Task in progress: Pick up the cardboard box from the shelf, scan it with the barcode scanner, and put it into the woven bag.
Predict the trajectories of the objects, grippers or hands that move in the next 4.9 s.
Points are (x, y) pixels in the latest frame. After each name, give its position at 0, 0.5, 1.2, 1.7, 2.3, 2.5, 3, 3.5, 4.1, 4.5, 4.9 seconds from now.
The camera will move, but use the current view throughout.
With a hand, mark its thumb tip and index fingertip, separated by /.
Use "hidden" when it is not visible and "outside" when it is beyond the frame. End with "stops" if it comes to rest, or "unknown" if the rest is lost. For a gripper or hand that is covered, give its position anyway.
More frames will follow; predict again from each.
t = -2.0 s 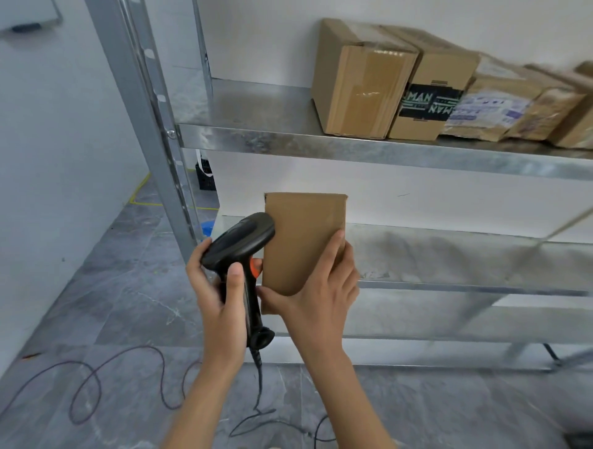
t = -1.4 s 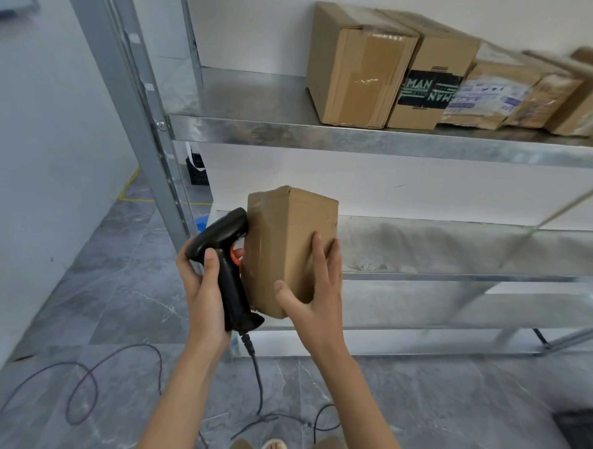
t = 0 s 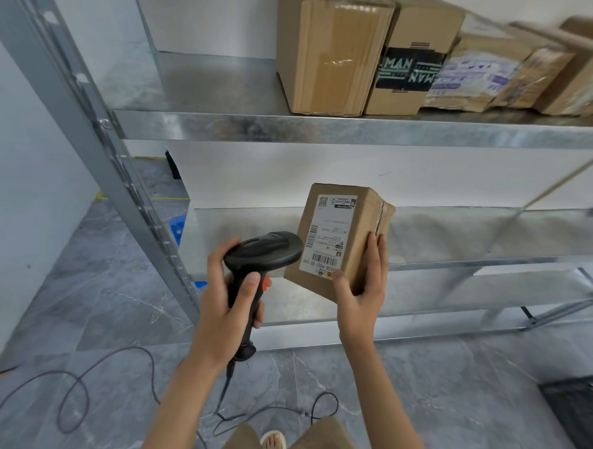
black barcode scanner: (256, 269) (270, 285) (267, 290) (262, 291) (277, 289) (318, 278) (525, 288) outside outside outside outside
small cardboard box with white label: (340, 242) (357, 244) (358, 250) (357, 252) (364, 264) (403, 283) (590, 352) outside outside outside outside
left hand: (256, 273)/(246, 242) (271, 288)/(264, 253) (271, 294)/(262, 258) (265, 296)/(256, 260) (281, 295)/(273, 260) (322, 283)/(316, 250) (531, 292)/(527, 266) outside outside outside outside
right hand: (339, 272)/(371, 231) (350, 272)/(384, 237) (353, 277)/(387, 242) (351, 281)/(387, 246) (363, 292)/(397, 259) (402, 308)/(440, 279) outside outside outside outside outside

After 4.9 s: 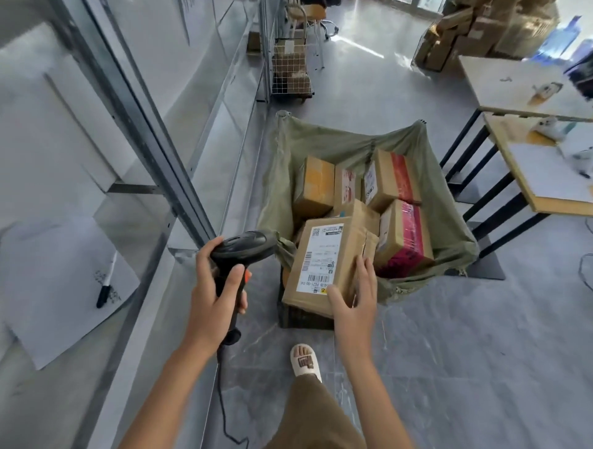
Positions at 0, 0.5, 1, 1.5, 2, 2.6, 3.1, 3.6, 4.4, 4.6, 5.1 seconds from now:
black barcode scanner: (236, 263) (263, 187) (258, 195) (221, 231) outside hidden hidden hidden hidden hidden hidden
small cardboard box with white label: (330, 267) (307, 218) (300, 209) (307, 218) (307, 218) hidden hidden hidden hidden hidden hidden
left hand: (242, 262)/(230, 238) (266, 189)/(257, 170) (261, 195)/(248, 181) (224, 231)/(206, 216) outside unknown
right hand: (328, 285)/(358, 253) (296, 242)/(305, 212) (289, 200)/(298, 180) (286, 203)/(300, 182) outside unknown

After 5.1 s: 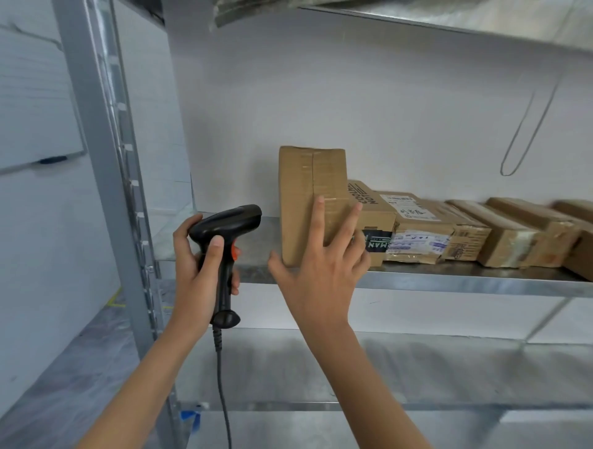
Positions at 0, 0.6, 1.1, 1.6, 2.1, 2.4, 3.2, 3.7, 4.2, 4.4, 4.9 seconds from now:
black barcode scanner: (222, 241) (218, 264) (203, 336) (208, 354) (217, 358) (216, 359) (234, 368) (247, 376) (247, 386) (250, 392) (258, 404)
taped cardboard box with scribbled label: (314, 205) (304, 262) (277, 326) (289, 337) (293, 362) (288, 361) (292, 359) (304, 368) (330, 376) (347, 373) (349, 378)
left hand: (219, 235)/(208, 216) (212, 260)/(201, 242) (190, 330)/(179, 317) (196, 354)/(176, 327) (205, 352)/(190, 332) (204, 353)/(193, 334) (226, 362)/(215, 338) (238, 369)/(225, 347) (243, 382)/(234, 358) (247, 389)/(241, 359) (262, 406)/(256, 367)
right hand: (275, 249)/(325, 202) (281, 293)/(325, 243) (277, 357)/(318, 314) (236, 375)/(306, 321) (261, 409)/(321, 345) (274, 407)/(316, 345) (299, 389)/(329, 349) (265, 402)/(318, 346) (328, 421)/(358, 369) (346, 421)/(380, 374) (347, 427)/(382, 380)

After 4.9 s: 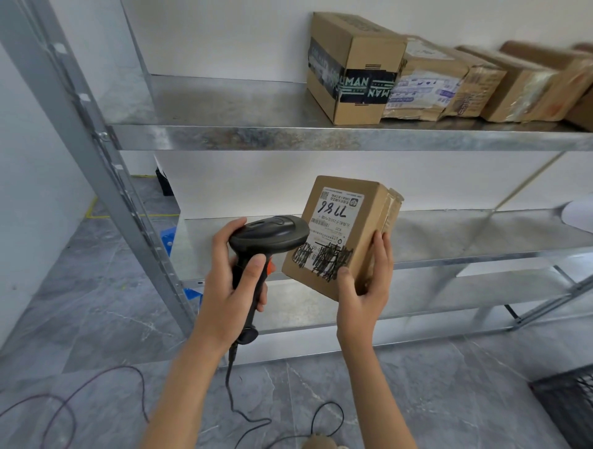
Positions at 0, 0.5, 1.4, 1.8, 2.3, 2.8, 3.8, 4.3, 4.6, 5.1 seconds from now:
black barcode scanner: (258, 254) (256, 255) (410, 263) (588, 296) outside outside outside outside outside outside
taped cardboard box with scribbled label: (343, 237) (339, 240) (506, 290) outside outside outside outside outside outside outside
left hand: (263, 255)/(251, 222) (261, 257)/(251, 222) (414, 267)/(406, 238) outside/(590, 272) outside outside outside outside outside outside
right hand: (345, 270)/(377, 232) (343, 272)/(375, 233) (480, 323)/(518, 300) outside outside outside outside outside outside outside

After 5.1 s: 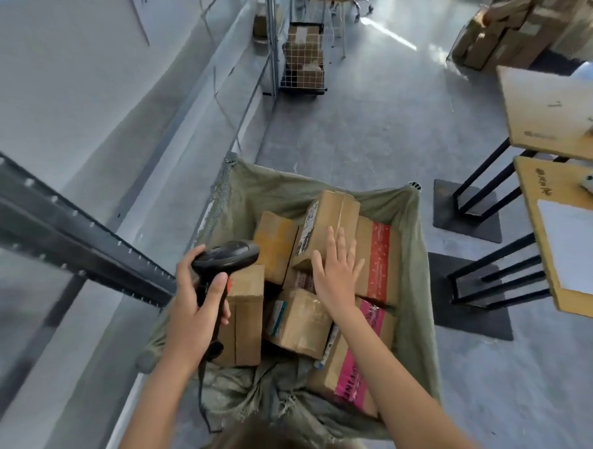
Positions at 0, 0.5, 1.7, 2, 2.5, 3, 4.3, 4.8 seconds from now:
black barcode scanner: (219, 273) outside hidden hidden hidden hidden hidden hidden
left hand: (226, 271)/(211, 247) outside unknown
right hand: (317, 251)/(332, 226) (215, 433)/(197, 361) unknown

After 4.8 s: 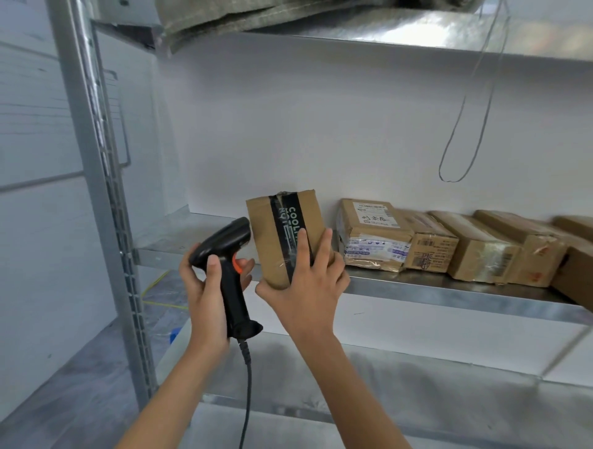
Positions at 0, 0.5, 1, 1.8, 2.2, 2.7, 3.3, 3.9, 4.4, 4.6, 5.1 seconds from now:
black barcode scanner: (225, 259) (223, 242) (231, 268) (224, 416) (239, 420) (250, 417) (465, 434) outside outside outside outside
COOLMAN cardboard box with black tape: (288, 239) (279, 238) (301, 264) (308, 398) (319, 406) (327, 414) outside outside outside outside outside
left hand: (215, 255)/(206, 243) (212, 230)/(200, 220) (227, 262)/(216, 246) (230, 418)/(221, 387) (245, 423)/(236, 390) (256, 422)/(245, 389) (469, 443)/(463, 408) outside outside outside outside
right hand: (258, 276)/(303, 235) (269, 273)/(309, 219) (299, 295)/(325, 246) (313, 432)/(331, 385) (326, 439)/(344, 394) (334, 445)/(354, 400) outside outside outside outside unknown

